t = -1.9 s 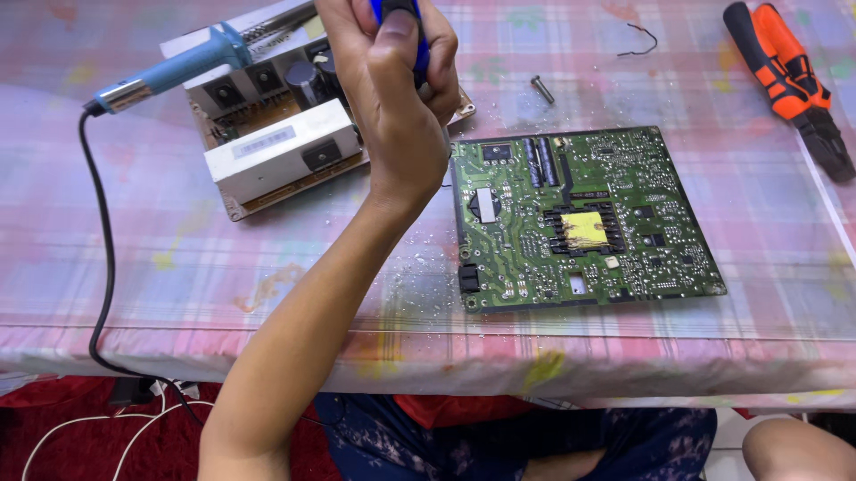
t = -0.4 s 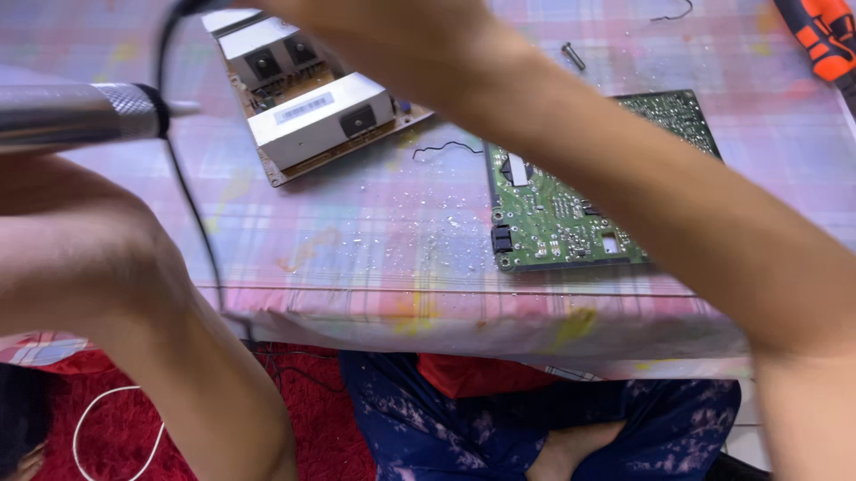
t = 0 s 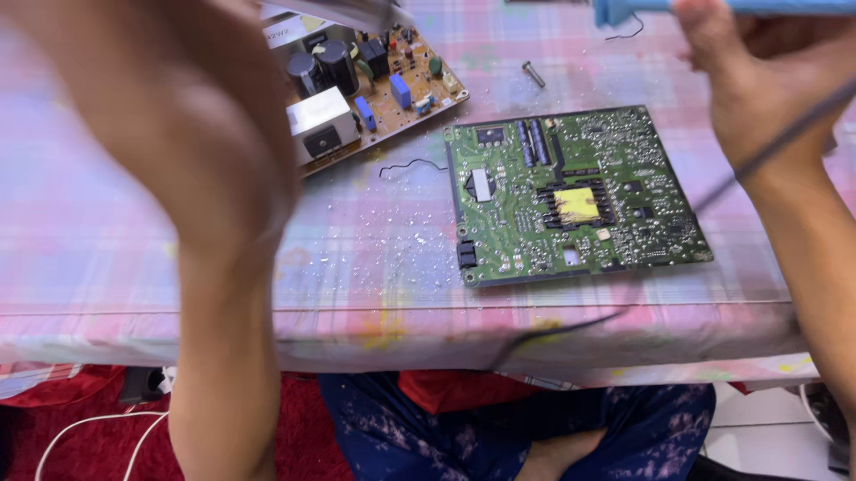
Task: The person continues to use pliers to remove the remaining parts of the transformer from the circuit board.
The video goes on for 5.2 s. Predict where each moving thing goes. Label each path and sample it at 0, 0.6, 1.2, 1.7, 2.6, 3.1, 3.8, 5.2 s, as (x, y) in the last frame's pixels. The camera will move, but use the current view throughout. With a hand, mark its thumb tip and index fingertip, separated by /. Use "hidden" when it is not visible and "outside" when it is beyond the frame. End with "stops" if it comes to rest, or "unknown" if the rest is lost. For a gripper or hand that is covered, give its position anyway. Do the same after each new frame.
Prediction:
light blue soldering iron: (629, 7) (751, 46) (746, 69) (733, 72) (708, 116) (691, 120) (690, 120) (683, 122)
blue and silver desoldering pump: hidden (469, 77) (470, 72) (435, 71) (450, 85) (443, 66) (440, 31) (478, 60)
right hand: outside/(719, 26) (835, 9)/(849, 24) (804, 51)/(802, 52) (786, 53)/(772, 54) (752, 79)/(743, 93) (731, 83)/(715, 104) (730, 84)/(714, 105) (719, 87)/(714, 113)

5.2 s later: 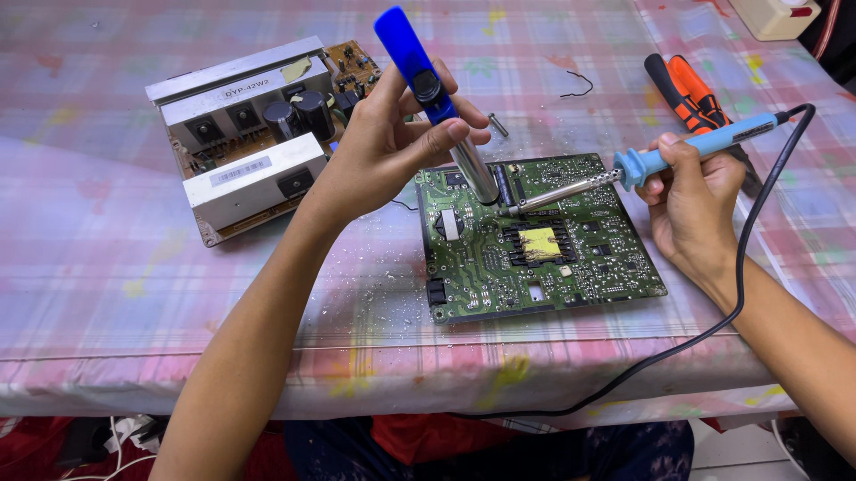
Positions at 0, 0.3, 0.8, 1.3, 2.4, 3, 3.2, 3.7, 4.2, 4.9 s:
light blue soldering iron: (635, 167) (637, 169) (639, 169) (640, 170) (657, 161) (644, 166) stops
blue and silver desoldering pump: (440, 110) (443, 115) (443, 116) (445, 116) (471, 136) (353, 92) (333, 91) (336, 91) (417, 103) (454, 119)
left hand: (464, 127)/(449, 95) (465, 131)/(451, 100) (466, 136)/(452, 105) (468, 138)/(457, 105) (504, 170)/(489, 132) (327, 76)/(370, 123) (279, 69)/(350, 123) (336, 87)/(307, 82) (451, 104)/(432, 77) (491, 132)/(476, 108)
right hand: (663, 137)/(662, 159) (666, 137)/(664, 157) (670, 137)/(661, 161) (669, 137)/(662, 159) (693, 132)/(686, 148) (676, 135)/(672, 158) stops

